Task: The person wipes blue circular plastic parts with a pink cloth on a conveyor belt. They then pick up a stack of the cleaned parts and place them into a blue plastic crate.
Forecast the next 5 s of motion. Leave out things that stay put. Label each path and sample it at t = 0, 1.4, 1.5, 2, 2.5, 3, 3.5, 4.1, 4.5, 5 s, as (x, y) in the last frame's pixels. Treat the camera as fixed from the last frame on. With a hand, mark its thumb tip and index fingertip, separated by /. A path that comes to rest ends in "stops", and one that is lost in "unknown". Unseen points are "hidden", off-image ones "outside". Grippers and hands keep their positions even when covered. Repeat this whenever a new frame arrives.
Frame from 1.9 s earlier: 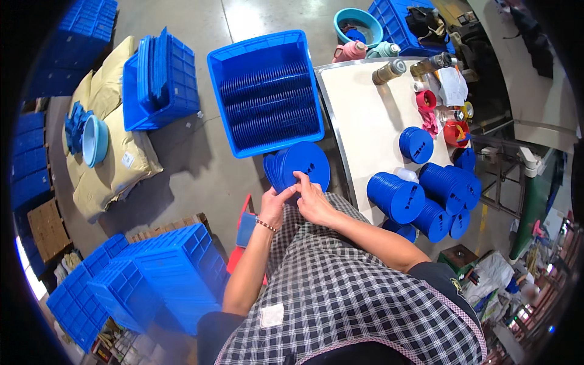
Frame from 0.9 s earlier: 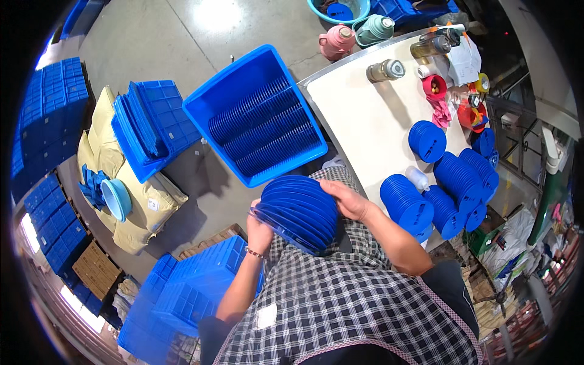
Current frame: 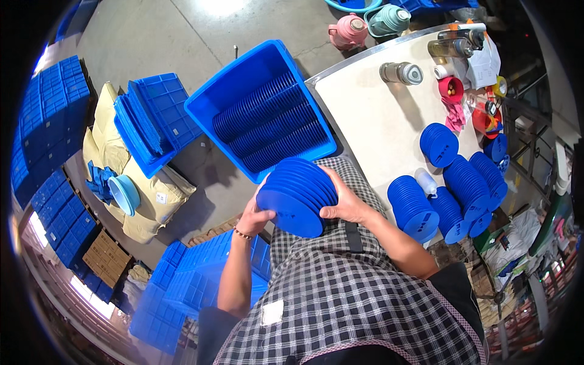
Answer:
stack of blue plastic discs: (297, 196) (311, 210) (312, 212) (311, 200) (256, 93) (266, 79) (263, 82) (263, 124) (272, 142) (267, 89)
left hand: (273, 214)/(273, 179) (287, 198)/(302, 199) (288, 201)/(303, 202) (291, 184)/(303, 183) (236, 63)/(252, 54) (252, 54)/(267, 45) (245, 57)/(261, 48) (245, 106)/(256, 100) (256, 123)/(268, 117) (255, 63)/(266, 52)
right hand: (322, 218)/(318, 165) (319, 226)/(332, 187) (320, 229)/(330, 190) (317, 220)/(332, 182) (260, 109)/(263, 91) (276, 95)/(282, 85) (272, 101)/(274, 92) (271, 148)/(278, 129) (280, 164)/(288, 144) (273, 105)/(286, 92)

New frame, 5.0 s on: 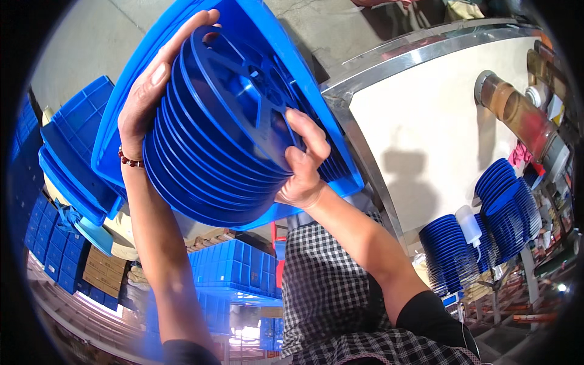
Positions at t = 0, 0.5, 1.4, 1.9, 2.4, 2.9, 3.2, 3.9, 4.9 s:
stack of blue plastic discs: (222, 128) (223, 115) (226, 53) (230, 69) (245, 88) stops
stack of blue plastic discs: (497, 185) (497, 185) (497, 185) (497, 185) (497, 185) (497, 185) (486, 180) (409, 163) (357, 224)
left hand: (154, 74)/(204, 18) (151, 63)/(205, 12) (113, 113)/(117, 74) (192, 77)/(198, 63) (178, 91)/(189, 82) (415, 188)/(410, 161) (497, 190)/(481, 151) (366, 138)/(365, 124) (298, 192)/(335, 127)
right hand: (245, 167)/(278, 150) (252, 152)/(267, 144) (288, 183)/(331, 137) (315, 224)/(317, 213) (314, 214)/(314, 207) (501, 208)/(504, 203) (505, 183)/(490, 172) (428, 159)/(430, 127) (361, 222)/(399, 208)

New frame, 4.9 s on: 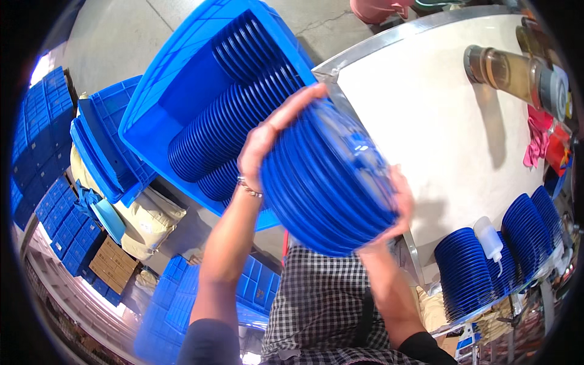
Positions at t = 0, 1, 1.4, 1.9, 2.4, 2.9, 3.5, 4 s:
stack of blue plastic discs: (328, 178) (193, 99) (211, 93) (210, 76) (233, 76) (227, 78) stops
left hand: (262, 129)/(311, 90) (154, 57)/(188, 34) (149, 70)/(173, 52) (187, 77)/(180, 64) (209, 44)/(200, 34) (199, 40)/(200, 40) (202, 42)/(199, 50) (199, 39)/(194, 41)
right hand: (346, 197)/(388, 180) (200, 131)/(226, 112) (208, 152)/(259, 111) (320, 239)/(322, 229) (358, 249)/(359, 247) (360, 242)/(361, 240) stops

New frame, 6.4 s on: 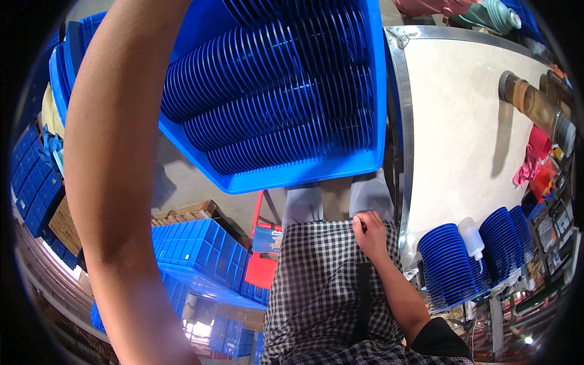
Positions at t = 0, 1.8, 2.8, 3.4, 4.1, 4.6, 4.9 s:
stack of blue plastic discs: (260, 11) (263, 20) (262, 8) outside (267, 8) (262, 2) outside
left hand: outside outside (316, 247)/(298, 227) (301, 223)/(296, 207) (249, 9)/(236, 11) (252, 11)/(240, 11) outside
right hand: (357, 219)/(358, 218) (356, 220)/(357, 218) (349, 160)/(349, 157) outside (280, 5)/(291, 7) (281, 11)/(287, 12) (274, 7)/(283, 9)

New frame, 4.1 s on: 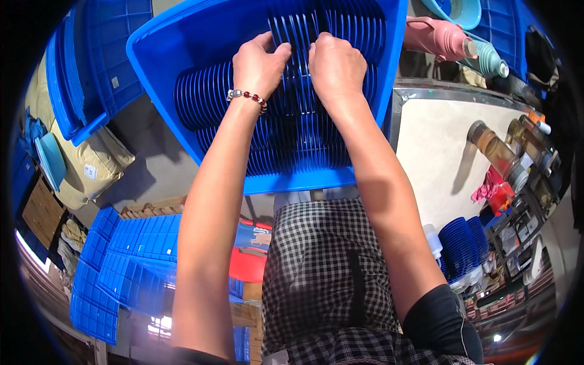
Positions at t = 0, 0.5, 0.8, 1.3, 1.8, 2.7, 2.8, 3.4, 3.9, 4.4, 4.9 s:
stack of blue plastic discs: (294, 36) (292, 29) (286, 23) (283, 17) (280, 23) (274, 36) (274, 29) (278, 30) (293, 43) (312, 53) (302, 53)
left hand: (288, 43)/(269, 36) (290, 45)/(274, 38) (290, 34)/(278, 22) (298, 33)/(280, 44) (304, 12)/(285, 26) (283, 74)/(268, 90) (291, 68)/(273, 71) (276, 53)/(268, 50) (288, 49)/(278, 45) (308, 48)/(309, 42) (317, 29)/(301, 28)
right hand: (314, 45)/(322, 48) (313, 51)/(317, 52) (309, 46)/(315, 49) (303, 39)/(311, 46) (320, 24)/(318, 34) (289, 90)/(306, 64) (296, 79)/(311, 60) (311, 70)/(321, 72) (343, 207)/(351, 199) (343, 207)/(349, 206) (346, 204)/(349, 204)

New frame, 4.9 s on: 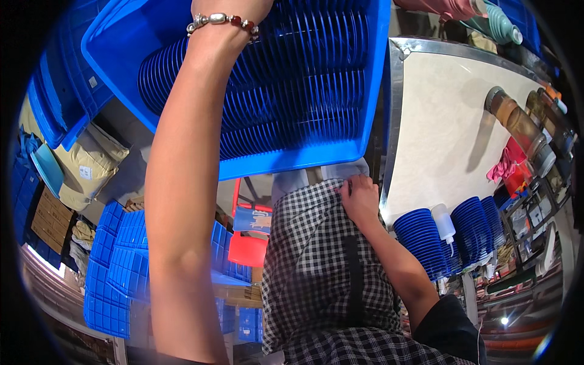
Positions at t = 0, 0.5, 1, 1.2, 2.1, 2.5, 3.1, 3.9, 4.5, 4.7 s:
stack of blue plastic discs: (267, 8) (254, 9) hidden hidden hidden hidden hidden (229, 21) hidden hidden
left hand: outside outside outside outside outside outside/(236, 1) outside/(230, 1) outside outside outside

